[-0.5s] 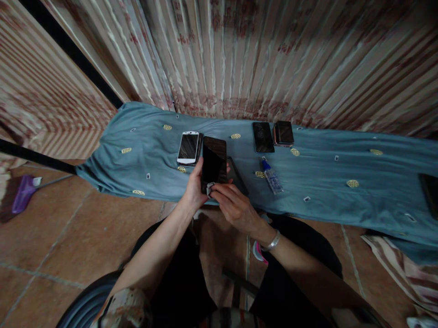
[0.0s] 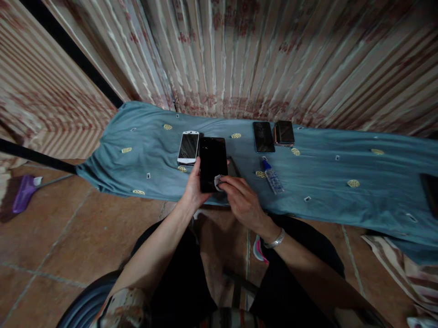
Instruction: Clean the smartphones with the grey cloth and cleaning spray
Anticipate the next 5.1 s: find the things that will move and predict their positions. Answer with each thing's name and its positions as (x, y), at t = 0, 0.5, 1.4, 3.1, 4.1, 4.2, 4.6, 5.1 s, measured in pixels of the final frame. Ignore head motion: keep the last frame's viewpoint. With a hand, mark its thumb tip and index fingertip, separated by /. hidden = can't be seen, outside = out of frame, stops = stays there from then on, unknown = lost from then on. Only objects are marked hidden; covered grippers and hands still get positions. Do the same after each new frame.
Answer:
dark blue smartphone with black screen: (214, 164) (221, 169) (235, 180) (225, 171) (220, 168) (221, 168) (226, 172) (231, 176)
small grey cloth: (219, 182) (230, 171) (248, 158) (213, 182) (224, 178) (227, 174) (234, 168) (225, 170)
left hand: (200, 158)/(223, 158) (209, 162)/(227, 162) (224, 171)/(243, 174) (205, 160)/(229, 167) (206, 159)/(226, 163) (209, 161)/(228, 164) (215, 166)/(233, 165) (212, 164)/(234, 170)
right hand: (228, 193)/(215, 186) (240, 180)/(227, 174) (256, 165)/(245, 159) (220, 195)/(209, 191) (232, 186)/(219, 181) (235, 182)/(222, 178) (242, 175)/(229, 171) (234, 183)/(220, 174)

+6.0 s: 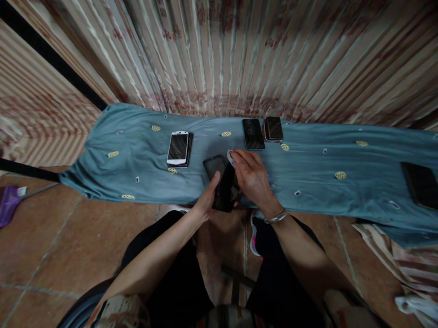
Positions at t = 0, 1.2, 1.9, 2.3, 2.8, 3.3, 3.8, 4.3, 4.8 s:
dark blue smartphone with black screen: (226, 182) (216, 169) (205, 163) (202, 163) (205, 166) (217, 172) (224, 177) (226, 175) (221, 172)
small grey cloth: (231, 156) (231, 173) (221, 186) (218, 185) (206, 180) (210, 174) (225, 158) (238, 152) (223, 162)
left hand: (219, 172)/(237, 178) (207, 164)/(222, 163) (193, 155)/(212, 152) (191, 157)/(208, 152) (197, 158)/(212, 156) (205, 161)/(219, 169) (219, 167)/(231, 162) (219, 168)/(235, 167) (211, 164)/(228, 162)
right hand: (236, 164)/(227, 152) (228, 166)/(227, 170) (217, 179)/(217, 181) (221, 186)/(214, 180) (214, 193)/(201, 181) (221, 184)/(206, 176) (233, 171)/(220, 158) (242, 163)/(234, 149) (230, 173)/(219, 163)

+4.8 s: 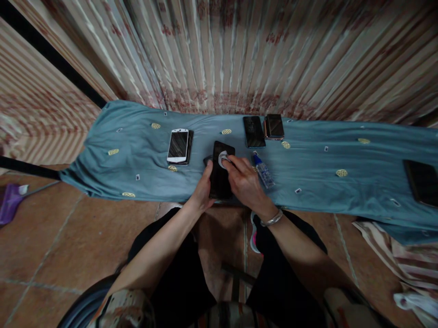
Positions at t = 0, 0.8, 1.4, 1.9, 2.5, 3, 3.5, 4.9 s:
dark blue smartphone with black screen: (222, 169) (209, 161) (212, 161) (213, 161) (218, 165) (223, 165) (238, 181) (233, 178)
small grey cloth: (223, 159) (209, 179) (229, 173) (230, 173) (231, 169) (227, 161) (237, 154) (235, 153)
left hand: (212, 161)/(229, 160) (198, 153)/(214, 154) (199, 152)/(212, 151) (205, 155)/(199, 147) (229, 171)/(217, 158) (233, 178)/(229, 160) (245, 197)/(242, 173) (237, 187)/(241, 180)
right hand: (230, 171)/(219, 161) (218, 189)/(205, 181) (229, 171)/(227, 169) (227, 170)/(227, 167) (226, 172)/(227, 167) (232, 170)/(223, 161) (241, 162)/(232, 150) (239, 162)/(231, 149)

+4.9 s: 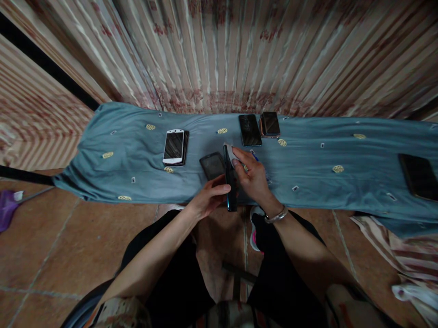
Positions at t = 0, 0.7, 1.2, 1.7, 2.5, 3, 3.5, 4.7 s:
dark blue smartphone with black screen: (229, 179) (218, 169) (227, 178) (226, 177) (212, 167) (210, 165) (204, 160) (208, 165)
small grey cloth: (231, 153) (218, 161) (225, 154) (231, 158) (219, 161) (216, 167) (216, 178) (225, 174)
left hand: (233, 188)/(238, 180) (221, 176)/(226, 170) (230, 184)/(235, 178) (231, 187)/(234, 180) (218, 177)/(222, 165) (217, 177)/(218, 163) (212, 172)/(210, 161) (214, 179)/(214, 163)
right hand: (235, 162)/(226, 149) (228, 172)/(213, 162) (230, 167)/(220, 152) (232, 162)/(224, 151) (224, 170)/(213, 164) (221, 175)/(212, 167) (221, 185)/(211, 176) (223, 175)/(218, 172)

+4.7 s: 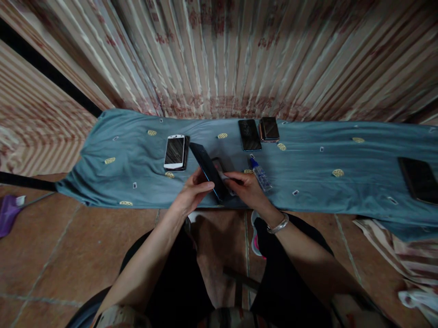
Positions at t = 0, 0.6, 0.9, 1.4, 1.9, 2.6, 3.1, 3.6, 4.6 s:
dark blue smartphone with black screen: (209, 170) (222, 180) (224, 183) (234, 190) (235, 191) (227, 183) (219, 176) (210, 167) (200, 163)
small grey cloth: (225, 179) (229, 172) (230, 170) (236, 165) (235, 163) (224, 167) (219, 174) (220, 184) (218, 183)
left hand: (215, 185)/(215, 168) (227, 195)/(226, 176) (232, 199)/(229, 178) (237, 208)/(238, 186) (237, 201)/(239, 188) (230, 190)/(233, 182) (222, 183)/(224, 174) (213, 173)/(216, 173) (203, 170)/(209, 168)
right hand: (223, 180)/(219, 177) (229, 174)/(223, 170) (231, 172)/(224, 168) (234, 166)/(229, 160) (236, 165)/(229, 157) (232, 176)/(219, 170) (229, 182)/(215, 178) (225, 187)/(214, 183) (224, 187)/(213, 184)

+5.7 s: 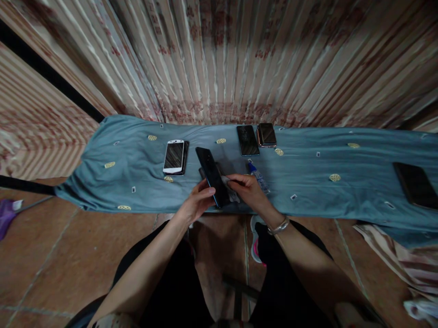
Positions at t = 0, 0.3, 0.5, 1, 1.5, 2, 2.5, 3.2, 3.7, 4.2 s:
dark blue smartphone with black screen: (212, 177) (216, 180) (217, 181) (225, 185) (223, 184) (223, 184) (224, 185) (230, 187) (230, 187) (220, 178)
small grey cloth: (229, 187) (231, 183) (231, 183) (236, 182) (235, 180) (234, 179) (238, 172) (238, 167) (230, 162) (218, 173)
left hand: (216, 190)/(220, 179) (221, 195)/(223, 181) (223, 196)/(224, 181) (232, 205)/(224, 178) (231, 200)/(223, 181) (230, 200)/(228, 187) (230, 199)/(228, 185) (226, 195)/(237, 197) (225, 191)/(239, 200) (213, 178)/(224, 181)
right hand: (226, 183)/(220, 181) (228, 180)/(221, 178) (229, 179)/(222, 177) (231, 176)/(225, 175) (231, 174)/(226, 172) (230, 172)/(225, 171) (236, 166)/(233, 165) (236, 164)/(232, 161) (235, 167)/(224, 157) (228, 183)/(212, 175)

